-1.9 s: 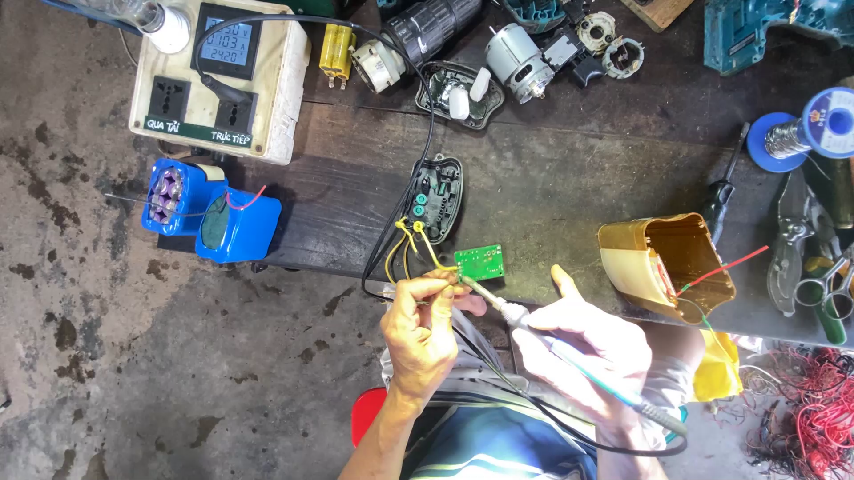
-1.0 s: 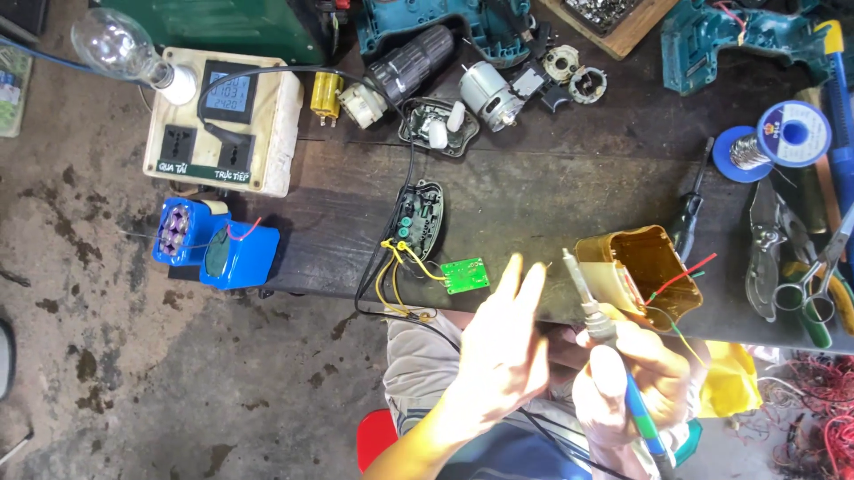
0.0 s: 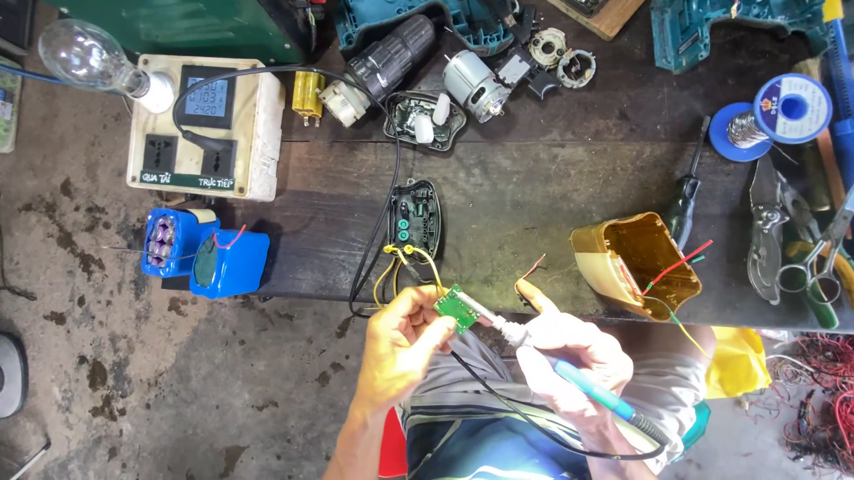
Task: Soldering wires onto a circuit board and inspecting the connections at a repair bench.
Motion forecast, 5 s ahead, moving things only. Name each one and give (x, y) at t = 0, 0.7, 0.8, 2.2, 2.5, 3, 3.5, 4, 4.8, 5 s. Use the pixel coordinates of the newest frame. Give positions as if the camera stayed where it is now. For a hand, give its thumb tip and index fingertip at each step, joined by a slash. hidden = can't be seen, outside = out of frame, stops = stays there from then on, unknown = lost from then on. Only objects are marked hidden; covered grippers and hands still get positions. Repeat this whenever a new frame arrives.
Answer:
small green circuit board: (456, 309) (454, 310) (454, 310) (453, 307) (454, 309) (458, 308) (457, 308) (458, 305) (464, 294) (464, 293)
blue-handled soldering iron: (560, 367) (561, 363) (561, 363) (563, 359) (564, 361) (560, 360) (560, 360) (570, 350) (598, 356) (578, 358)
left hand: (452, 322)/(452, 300) (450, 320)/(442, 304) (450, 320)/(443, 306) (442, 311)/(443, 288) (442, 312)/(435, 300) (449, 313)/(441, 300) (449, 314)/(441, 298) (445, 309)/(437, 304) (449, 298)/(445, 292) (447, 299)/(441, 291)
right hand: (525, 353)/(541, 343) (524, 360)/(542, 338) (524, 356)/(540, 337) (526, 351)/(539, 337) (522, 356)/(542, 337) (537, 364)/(531, 331) (542, 353)/(535, 329) (534, 344)/(550, 325) (610, 377)/(578, 346) (558, 366)/(551, 342)

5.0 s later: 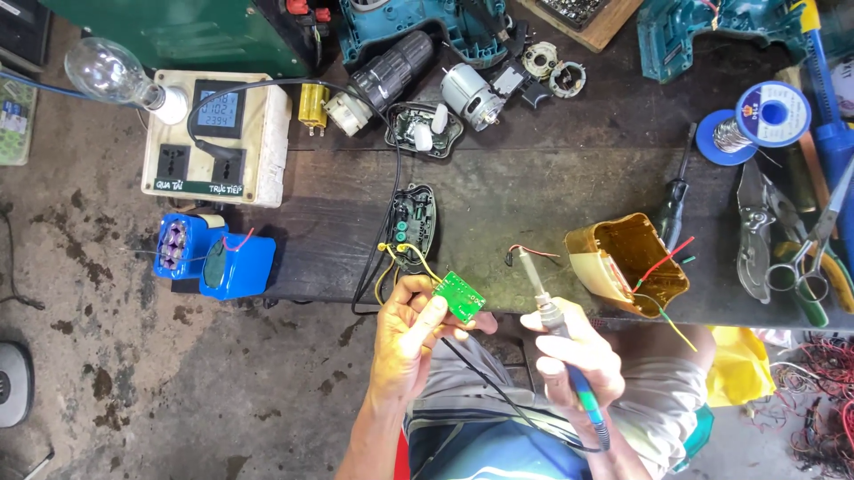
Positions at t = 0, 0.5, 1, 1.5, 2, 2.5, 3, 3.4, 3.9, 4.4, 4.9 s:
blue-handled soldering iron: (568, 357) (574, 354) (555, 368) (546, 372) (544, 372) (540, 373) (556, 372) (546, 372) (549, 367) (554, 373) (545, 372)
left hand: (442, 302)/(437, 294) (443, 294)/(441, 289) (449, 293)/(435, 287) (449, 295)/(444, 288) (448, 296)/(441, 290) (451, 297)/(437, 293) (454, 294)/(454, 282) (450, 295)/(439, 288) stops
right hand: (549, 365)/(543, 343) (556, 348)/(564, 329) (548, 354)/(535, 343) (524, 332)/(553, 383) (521, 336)/(556, 387) (515, 341)/(526, 369) (531, 337)/(527, 353) (525, 326)/(551, 378) (553, 348)/(496, 338) (542, 347)/(552, 379) (539, 350)/(529, 372)

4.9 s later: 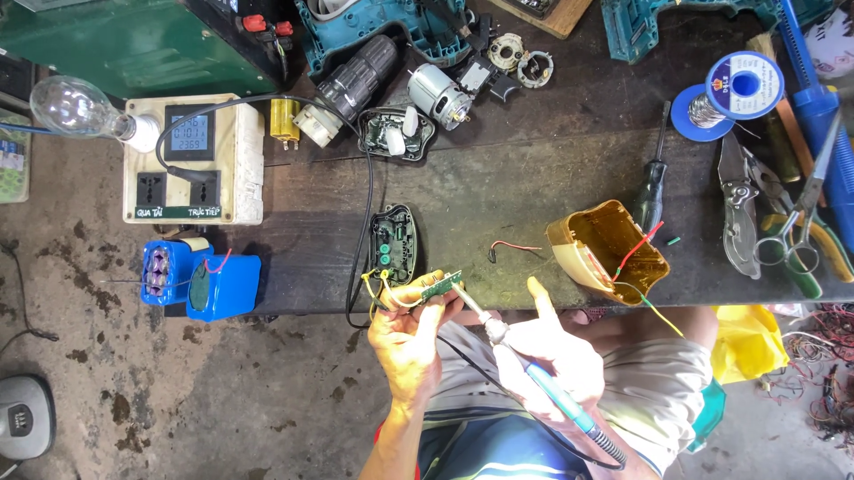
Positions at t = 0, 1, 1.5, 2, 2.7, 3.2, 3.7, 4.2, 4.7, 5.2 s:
small green circuit board: (442, 285) (441, 289) (442, 288) (440, 283) (441, 287) (442, 287) (444, 286) (445, 279) (508, 191) (482, 224)
blue-handled soldering iron: (532, 369) (530, 372) (528, 372) (540, 373) (533, 371) (531, 368) (533, 373) (587, 388) (654, 407) (637, 193)
left hand: (438, 299)/(427, 296) (440, 302)/(429, 300) (441, 302)/(430, 300) (437, 297)/(424, 296) (440, 300)/(425, 297) (442, 298)/(432, 296) (443, 299)/(431, 296) (441, 293)/(426, 282) (500, 221)/(498, 215) (471, 426)/(467, 380)
right hand: (525, 348)/(517, 370) (526, 364)/(505, 390) (528, 361)/(523, 402) (508, 343)/(508, 365) (531, 356)/(516, 380) (532, 367)/(532, 396) (531, 357)/(530, 400) unknown

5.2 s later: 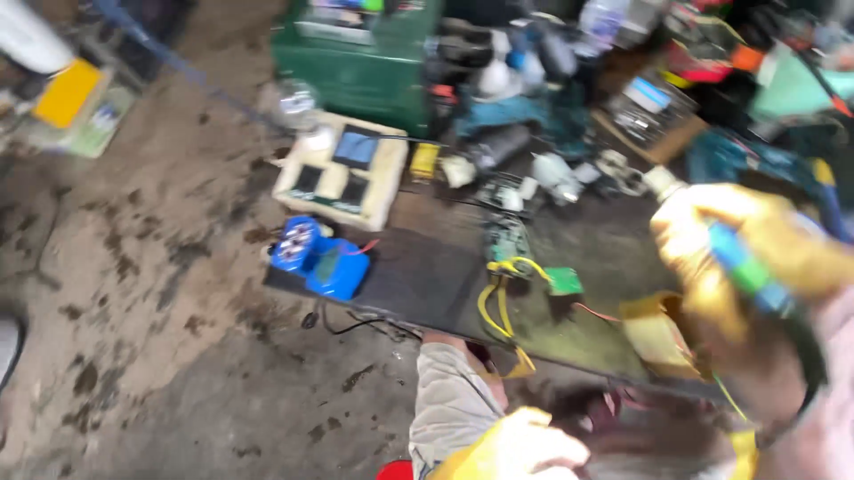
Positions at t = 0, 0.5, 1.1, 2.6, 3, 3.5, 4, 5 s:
small green circuit board: (563, 281) (563, 281) (563, 281) (563, 281) (563, 281) (563, 281) (563, 281) (467, 320)
blue-handled soldering iron: (723, 247) outside outside hidden hidden hidden hidden hidden
black plastic cover with teal buttons and yellow wires: (507, 240) (507, 240) (507, 240) (507, 240) (507, 240) (507, 240) (496, 233) (450, 273)
left hand: (504, 457)/(505, 412) (231, 241)/(247, 217) (296, 160)/(266, 127) (278, 180)/(270, 147) (272, 179)/(265, 149) (220, 257)/(235, 262) (488, 274)/(476, 247) (417, 282)/(411, 264)
right hand: (671, 215)/(658, 227) (716, 12)/(752, 8) outside/(713, 33) (709, 235)/(714, 234) (537, 373)/(547, 362) (521, 279)/(518, 277) (521, 215)/(513, 186) (552, 356)/(553, 349)

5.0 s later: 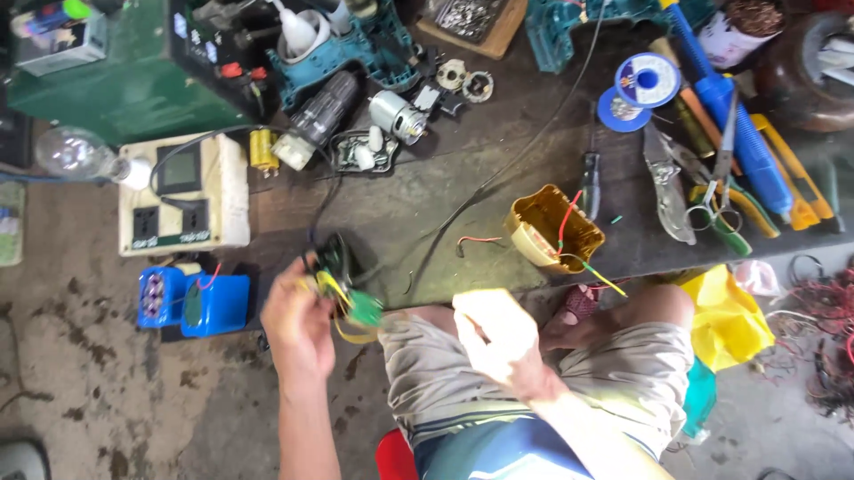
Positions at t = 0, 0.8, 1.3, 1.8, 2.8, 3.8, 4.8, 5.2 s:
small green circuit board: (364, 309) (357, 400) (436, 398) (506, 397) (523, 370) (541, 379) (548, 378) (525, 370)
black plastic cover with teal buttons and yellow wires: (334, 267) (328, 356) (389, 369) (447, 340) (503, 388) (516, 386) (502, 379) (507, 383)
left hand: (313, 284)/(307, 265) (306, 393)/(311, 396) (398, 407)/(379, 418) (460, 385)/(447, 387) (488, 399)/(476, 358) (499, 411)/(490, 367) (486, 394)/(480, 357) (500, 405)/(490, 347)
right hand: (461, 315)/(460, 308) (400, 310)/(406, 281) (447, 355)/(441, 336) (511, 424)/(491, 369) (524, 391)/(519, 342) (547, 378)/(532, 365) (554, 376)/(551, 359) (526, 385)/(526, 362)

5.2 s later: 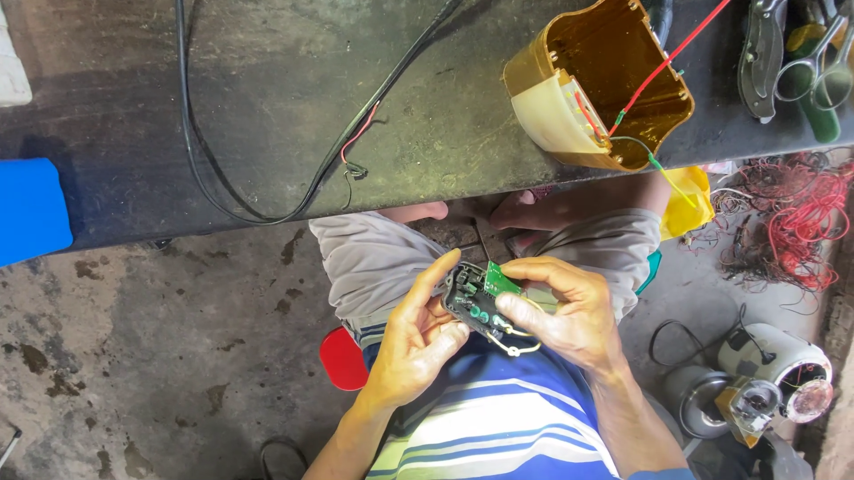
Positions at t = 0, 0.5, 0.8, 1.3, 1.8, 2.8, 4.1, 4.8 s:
small green circuit board: (500, 283) (515, 275) (490, 292) (481, 290) (486, 286) (466, 295) (468, 304) (466, 303)
black plastic cover with teal buttons and yellow wires: (478, 301) (484, 300) (479, 290) (472, 288) (471, 286) (464, 287) stops
left hand: (468, 327)/(457, 255) (468, 325)/(453, 260) (468, 317)/(444, 260) (465, 312)/(439, 270) (462, 309)/(433, 263) (453, 314)/(430, 255) (455, 317)/(438, 262) (453, 315)/(438, 261)
right hand: (500, 302)/(502, 273) (509, 306)/(525, 265) (487, 314)/(505, 279) (482, 311)/(498, 277) (486, 310)/(495, 280) (469, 313)/(483, 294) (469, 321)/(484, 307) (463, 322)/(482, 304)

